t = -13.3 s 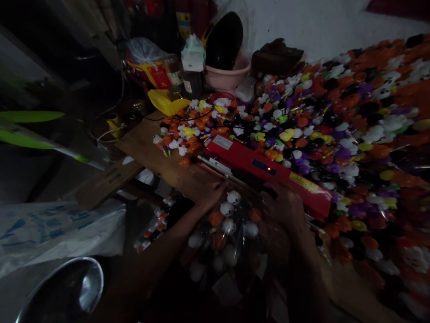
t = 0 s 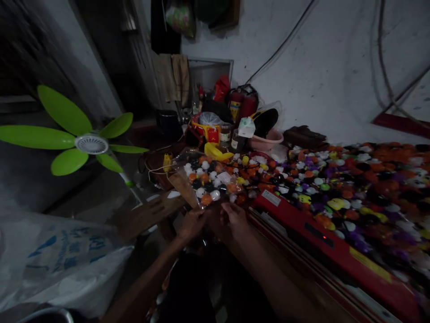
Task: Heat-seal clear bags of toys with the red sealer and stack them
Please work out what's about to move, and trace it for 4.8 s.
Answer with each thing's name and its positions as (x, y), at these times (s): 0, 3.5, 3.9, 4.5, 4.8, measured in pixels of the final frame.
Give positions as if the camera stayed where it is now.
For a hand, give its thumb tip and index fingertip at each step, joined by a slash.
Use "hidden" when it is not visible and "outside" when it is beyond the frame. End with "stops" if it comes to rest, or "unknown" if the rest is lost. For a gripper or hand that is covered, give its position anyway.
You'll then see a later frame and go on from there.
clear bag of toys: (210, 182) outside outside outside outside
left hand: (210, 211)/(208, 221) (270, 238)/(263, 244) (268, 235)/(263, 239) (264, 234)/(257, 236) (264, 234)/(258, 234)
right hand: (221, 202)/(223, 208) (353, 316)/outside unknown

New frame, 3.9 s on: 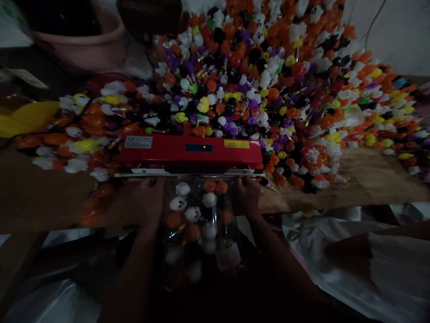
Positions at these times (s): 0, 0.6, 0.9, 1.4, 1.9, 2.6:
left hand: (162, 175)/(161, 181) (160, 176)/(160, 181) (161, 176)/(159, 179) (157, 179)/(156, 177) (170, 170)/(155, 174) (164, 169)/(164, 172)

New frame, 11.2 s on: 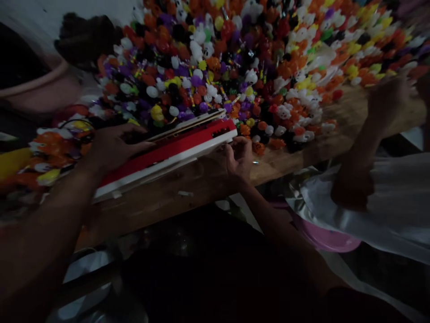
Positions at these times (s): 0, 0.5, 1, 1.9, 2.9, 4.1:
red heat sealer: (161, 151) (172, 161) (165, 165) (152, 172) (154, 173) (163, 179)
left hand: (152, 140)/(145, 133) (155, 153)/(147, 145) unknown
right hand: (226, 142)/(231, 138) (235, 162)/(240, 153) (207, 163)/(204, 162) (167, 180)/(175, 180) (174, 180)/(179, 185) (216, 190)/(223, 198)

